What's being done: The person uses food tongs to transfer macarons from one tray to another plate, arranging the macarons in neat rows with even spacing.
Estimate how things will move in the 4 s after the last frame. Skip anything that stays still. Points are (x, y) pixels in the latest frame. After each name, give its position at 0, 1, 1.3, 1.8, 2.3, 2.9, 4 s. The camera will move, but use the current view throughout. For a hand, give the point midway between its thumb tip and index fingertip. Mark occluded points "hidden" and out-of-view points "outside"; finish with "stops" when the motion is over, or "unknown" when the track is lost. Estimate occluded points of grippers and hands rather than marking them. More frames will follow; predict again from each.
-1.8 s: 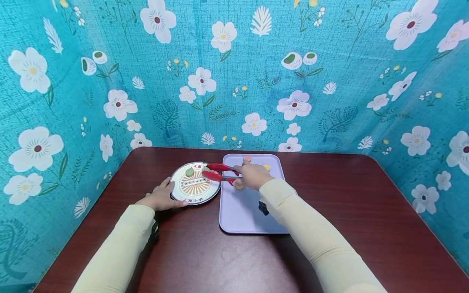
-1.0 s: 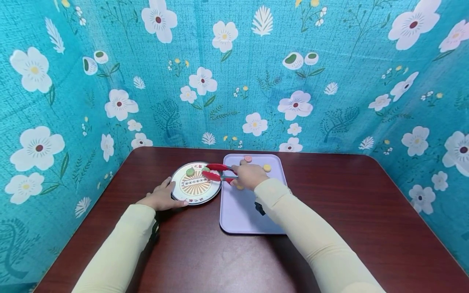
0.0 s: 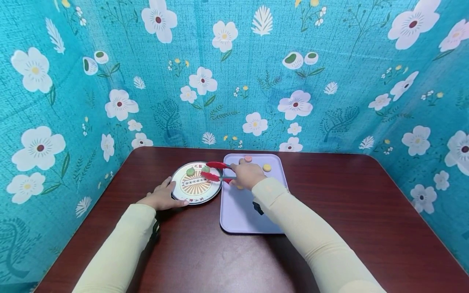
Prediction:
red and steel tongs: (226, 173) (231, 172) (234, 173) (241, 174) (248, 175) (256, 182) (264, 190)
right hand: (234, 176) (240, 176) (242, 177) (249, 178) (258, 181) (266, 186) (273, 196)

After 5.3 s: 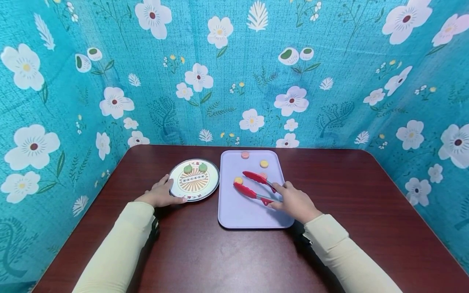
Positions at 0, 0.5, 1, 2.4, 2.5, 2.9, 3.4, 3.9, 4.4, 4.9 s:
red and steel tongs: hidden (265, 191) (264, 193) (263, 191) (263, 191) (262, 187) (258, 183) (253, 181) (248, 179) (243, 178)
yellow macaron: (238, 181) (238, 181) (238, 181) (237, 178) (236, 178) (235, 174) (230, 169) (225, 167) (220, 166) (216, 165)

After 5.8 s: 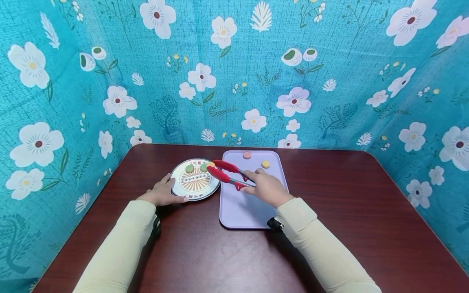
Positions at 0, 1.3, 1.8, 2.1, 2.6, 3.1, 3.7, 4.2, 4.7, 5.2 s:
red and steel tongs: (237, 177) (227, 181) (222, 183) (219, 184) (216, 183) (214, 182) (211, 182) stops
yellow macaron: (211, 165) (201, 170) (197, 173) (194, 174) (191, 174) (190, 175) stops
right hand: (246, 182) (236, 184) (230, 187) (227, 188) (223, 188) (221, 186) (218, 185) stops

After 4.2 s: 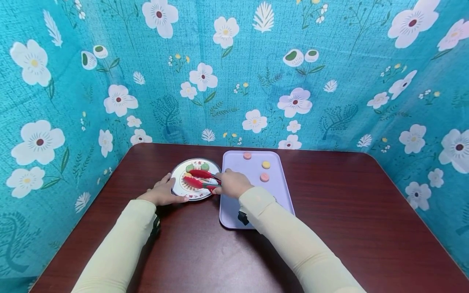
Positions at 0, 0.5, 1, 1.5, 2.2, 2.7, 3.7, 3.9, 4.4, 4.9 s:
red and steel tongs: (210, 181) (210, 181) (210, 181) (212, 182) (219, 179) (224, 178) (242, 174) (246, 174) (255, 177) (264, 176)
right hand: (218, 185) (217, 184) (217, 184) (220, 184) (228, 182) (235, 182) (252, 180) (256, 180) (265, 181) (274, 182)

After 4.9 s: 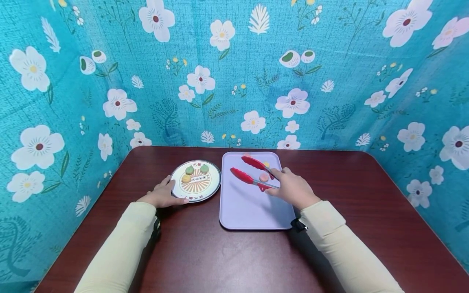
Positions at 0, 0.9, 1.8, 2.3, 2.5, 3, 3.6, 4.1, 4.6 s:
red and steel tongs: (262, 177) (276, 177) (287, 176) stops
right hand: (272, 182) (287, 182) (297, 182) stops

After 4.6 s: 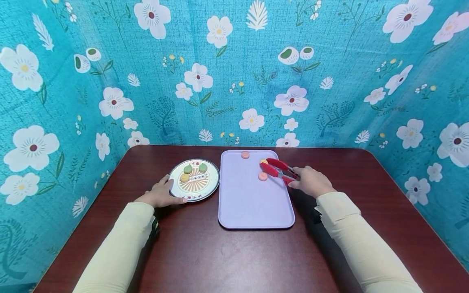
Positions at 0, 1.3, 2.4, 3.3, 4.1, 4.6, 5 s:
red and steel tongs: (287, 173) (281, 173) (269, 179) (257, 183) (250, 184) (246, 183) (243, 183)
yellow macaron: (263, 162) (255, 160) (242, 165) (230, 169) (223, 172) (219, 172) (215, 172)
right hand: (297, 179) (292, 179) (280, 185) (268, 187) (261, 188) (256, 188) (252, 187)

